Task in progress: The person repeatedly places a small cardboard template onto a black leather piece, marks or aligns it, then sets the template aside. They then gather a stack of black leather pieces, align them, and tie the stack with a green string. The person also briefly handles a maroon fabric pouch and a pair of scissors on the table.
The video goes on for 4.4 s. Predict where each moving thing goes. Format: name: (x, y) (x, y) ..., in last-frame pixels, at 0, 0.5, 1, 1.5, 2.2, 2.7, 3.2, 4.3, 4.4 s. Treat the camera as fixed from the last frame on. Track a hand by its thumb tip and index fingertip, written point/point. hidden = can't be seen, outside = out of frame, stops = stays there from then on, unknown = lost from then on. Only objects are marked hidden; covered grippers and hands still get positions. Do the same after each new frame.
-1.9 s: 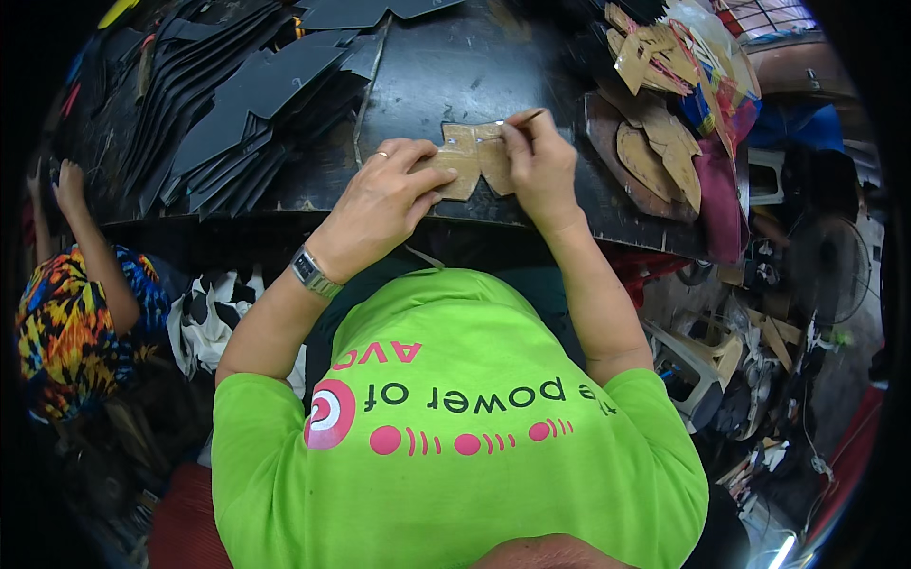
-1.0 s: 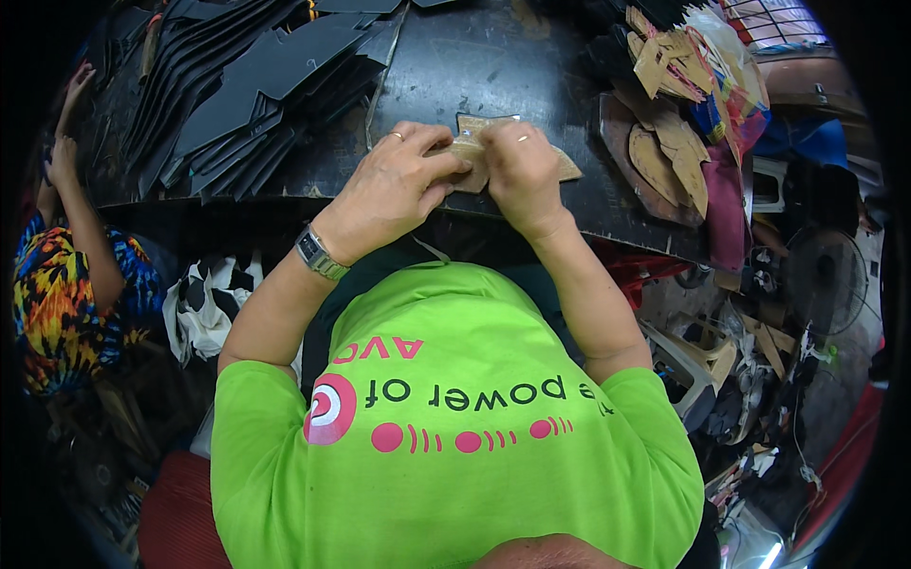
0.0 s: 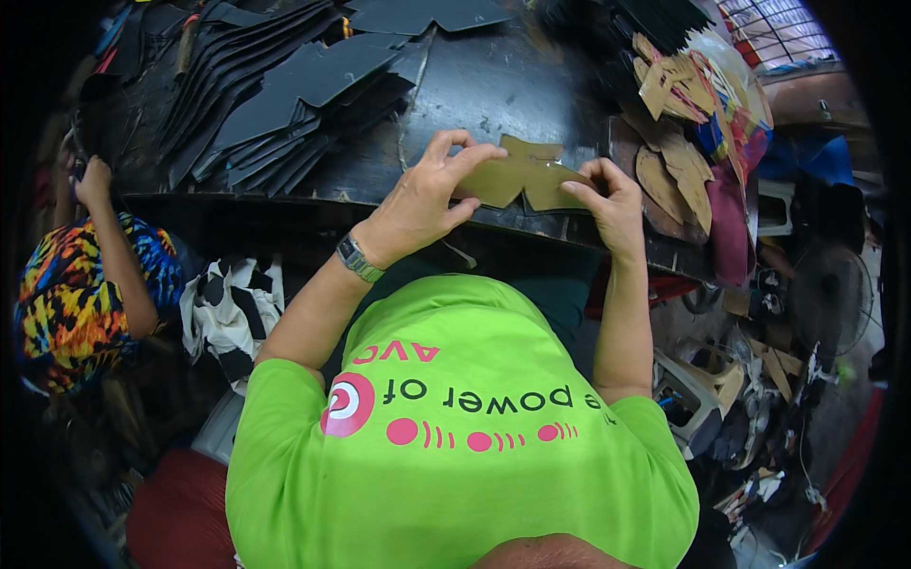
brown cardboard template: (524, 174) (564, 129) (544, 136) (534, 139) (542, 146) (646, 133) (529, 185) stops
thin marking pen: (559, 136) (586, 136) (609, 137) (609, 162) (609, 159) (689, 171) (578, 167) stops
black leather piece: hidden (360, 81) (320, 77) stops
black leather piece: (427, 11) (427, 11) (427, 11) (441, 13) (506, 39) (545, 188) (553, 157) hidden hidden
left hand: (471, 200)/(496, 156) (252, 110)/(244, 72) (363, 77)/(365, 39) (493, 25)/outside (519, 59)/(510, 23) (521, 213)/(542, 170) (470, 213)/(486, 179) (487, 210)/(515, 187) (486, 210)/(514, 186)
right hand: (564, 186)/(576, 180) (616, 160)/(614, 157) (595, 161)/(593, 154) (583, 161)/(582, 159) (592, 170)/(590, 161) (677, 188)/(677, 166) (572, 191)/(572, 179) stops

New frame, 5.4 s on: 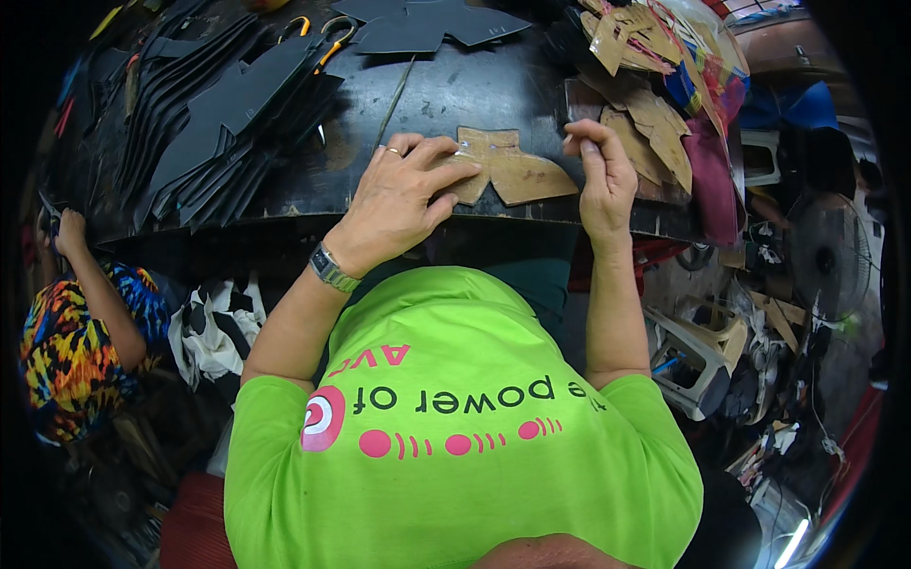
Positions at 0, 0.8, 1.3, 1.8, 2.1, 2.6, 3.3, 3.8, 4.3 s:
thin marking pen: (572, 137) (545, 171) (598, 135) (535, 140) (541, 130) (529, 126) (512, 122) (555, 111) (554, 153)
left hand: (447, 197)/(472, 166) (440, 199)/(462, 170) (442, 200)/(460, 171) (440, 199)/(459, 172) (439, 198)/(459, 171) (439, 200)/(459, 172) (440, 198)/(458, 172) (439, 196)/(455, 171) (445, 195)/(462, 118)
right hand: (574, 144)/(563, 130) (537, 200)/(535, 153) (577, 129)/(557, 119) (519, 147)/(518, 139) (532, 130)/(529, 125) (489, 142)/(487, 135) (491, 133)/(491, 130) (519, 114)/(514, 109) (544, 161)/(544, 153)

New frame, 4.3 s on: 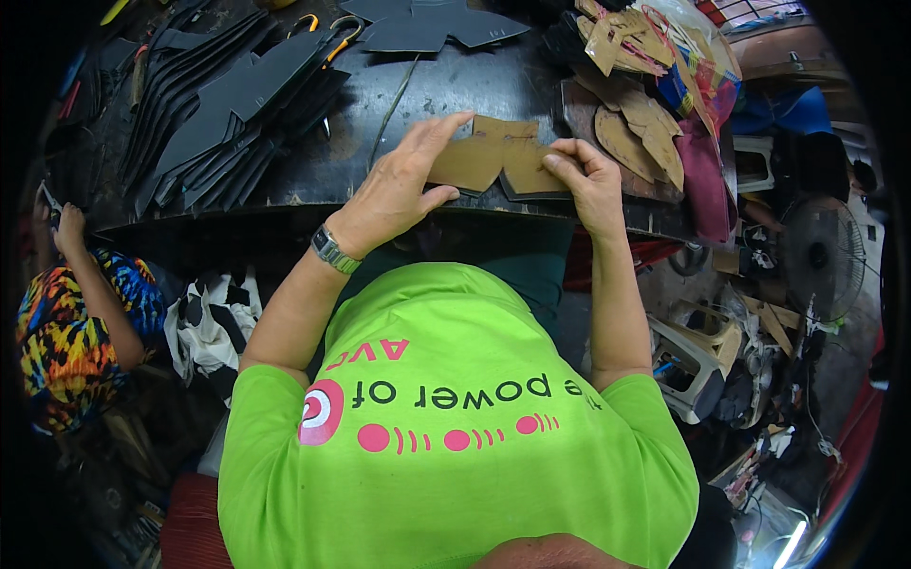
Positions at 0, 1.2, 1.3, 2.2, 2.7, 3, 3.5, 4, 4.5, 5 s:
brown cardboard template: (503, 154) (539, 123) (539, 123) (568, 108) (484, 147) stops
thin marking pen: (558, 151) (608, 140) (604, 137) (561, 133) (535, 131) (536, 132) (535, 126) (571, 130) (542, 122) (513, 117)
black leather piece: (510, 189) (236, 95) stops
black leather piece: (444, 27) (444, 27) (444, 27) (487, 148) hidden hidden hidden hidden hidden hidden
left hand: (452, 189)/(471, 114) (231, 89)/(228, 55) (385, 87)/(392, 53) (439, 182)/(448, 120) (435, 178)/(445, 144) (436, 176)/(455, 148) (441, 176)/(464, 151) stops
right hand: (548, 158)/(548, 151) (585, 145)/(584, 142) (582, 145)/(582, 141) (612, 141)/(608, 128) (525, 148)/(528, 141) (525, 147)/(527, 142) (527, 147)/(530, 143) (557, 124)/(545, 118) (514, 130)/(514, 125) (491, 125)/(492, 118)

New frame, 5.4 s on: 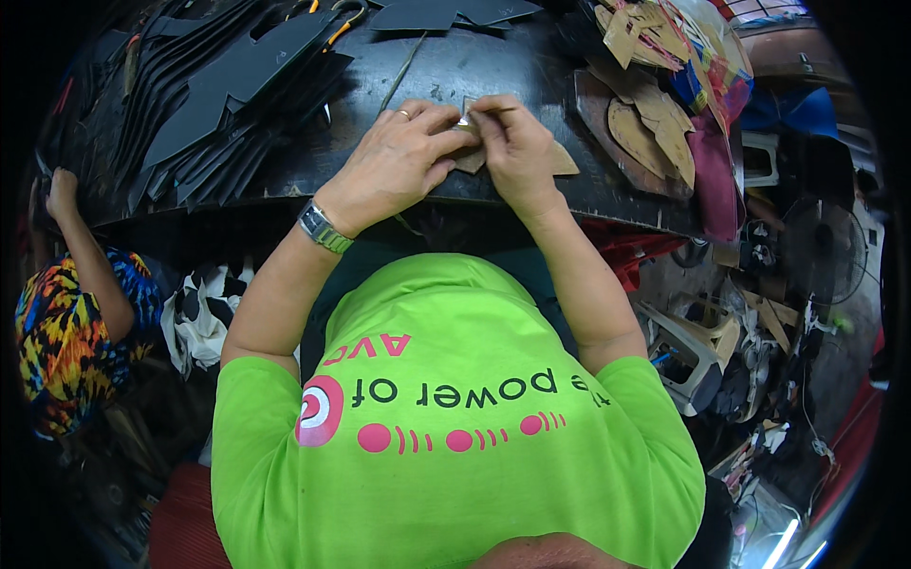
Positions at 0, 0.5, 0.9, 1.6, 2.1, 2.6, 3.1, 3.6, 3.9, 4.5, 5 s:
brown cardboard template: (481, 139) (501, 131) (528, 116) (556, 103) (563, 113) (602, 116) (503, 140) stops
thin marking pen: (495, 111) (564, 134) (588, 133) (626, 134) (636, 142) (601, 132) (564, 124) (561, 124) (560, 121) (578, 95) (566, 127)
black leather piece: hidden hidden (504, 96) (226, 80) stops
black leather piece: (453, 9) (453, 9) (453, 9) (453, 9) outside (506, 144) hidden hidden hidden hidden hidden
left hand: (445, 163)/(471, 136) (448, 164)/(483, 131) (448, 153)/(475, 91) (215, 98)/(209, 61) (426, 22)/outside (456, 176)/(468, 127) (451, 165)/(463, 133) (460, 171)/(479, 138) (463, 170)/(484, 142) stops
right hand: (479, 114)/(479, 107) (561, 140)/(564, 132) (583, 133)/(579, 120) (597, 138)/(595, 123) (611, 148)/(609, 131) (630, 147)/(624, 121) (552, 147)/(552, 134) (553, 150)/(552, 139) (554, 146)/(551, 136) (579, 126)/(574, 120) (552, 126)/(550, 117)

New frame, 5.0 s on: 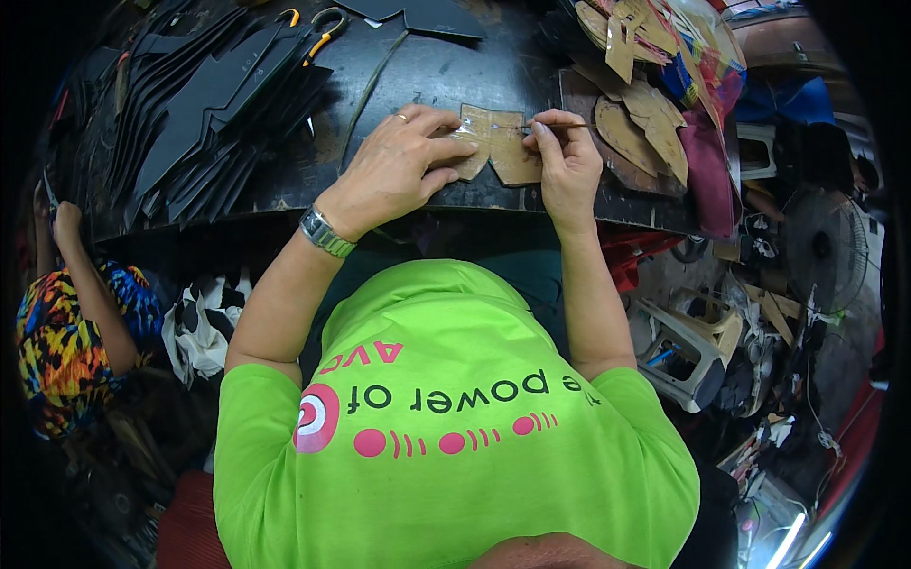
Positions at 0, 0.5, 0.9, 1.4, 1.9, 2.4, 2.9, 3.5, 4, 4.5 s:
brown cardboard template: (490, 141) (491, 141) (492, 139) (484, 143) (494, 138) (523, 130) (509, 101) (530, 94) (531, 102) (531, 104)
thin marking pen: (552, 127) (561, 113) (549, 95) (498, 110) (562, 95) (598, 113) (582, 102) hidden hidden hidden
black leather piece: hidden hidden hidden hidden hidden (490, 92) (209, 78) (207, 105) stops
black leather piece: (410, 9) (410, 9) (410, 9) (410, 9) (410, 9) (410, 9) (410, 9) (410, 9) (430, 4) (447, 15)
left hand: (447, 173)/(473, 143) (448, 172)/(471, 145) (451, 173)/(471, 145) (453, 170)/(471, 145) (449, 174)/(473, 137) (436, 174)/(449, 96) (149, 147)/(143, 106) (410, 79)/(414, 51) (427, 32)/outside (428, 29)/(428, 4)
right hand: (537, 126)/(535, 117) (534, 109)/(532, 106) (505, 102)/(504, 96) (474, 116)/(472, 110) (562, 129)/(558, 123) (580, 129)/(580, 121) (563, 113)/(564, 108) (573, 127)/(566, 109) (572, 135)/(557, 109) (573, 136)/(564, 113)

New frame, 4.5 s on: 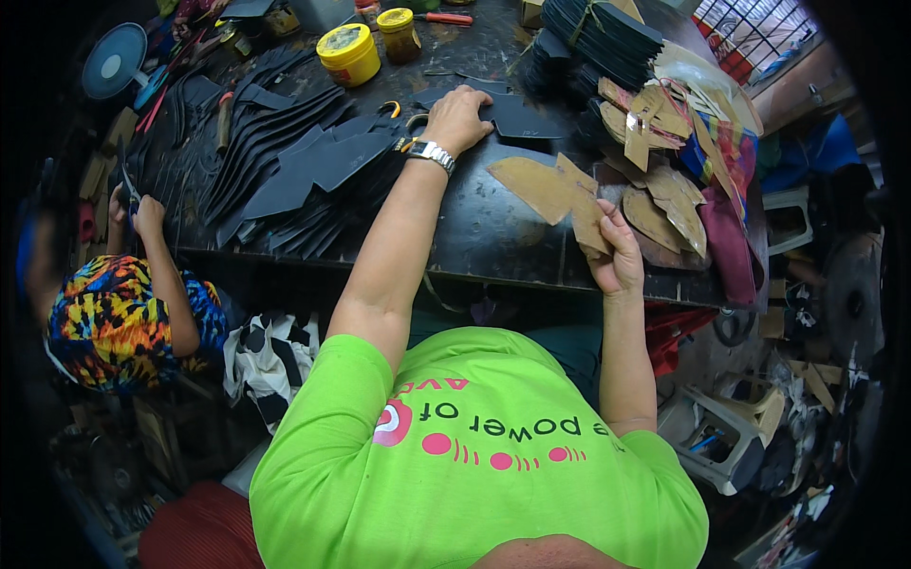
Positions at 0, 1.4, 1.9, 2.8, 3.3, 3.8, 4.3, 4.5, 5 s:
brown cardboard template: (569, 193) (518, 233) (518, 232) (521, 230) (521, 228) (519, 229) (515, 230) (515, 229) (527, 224)
thin marking pen: hidden (557, 203) (561, 199) (563, 197) (589, 197) (562, 208) (546, 210) (544, 204) (559, 212)
black leather piece: (501, 114) (543, 204) hidden hidden hidden hidden hidden hidden hidden
left hand: (487, 126)/(487, 102) (478, 270)/(484, 244) (489, 270)/(496, 246) stops
right hand: (604, 221)/(597, 201) (553, 232)/(556, 217) (554, 225)/(557, 221) (555, 221)/(561, 219) (578, 192)/(567, 193) (549, 211)/(549, 205) (527, 214)/(525, 209) (527, 212)/(525, 206) (501, 213)/(496, 211)

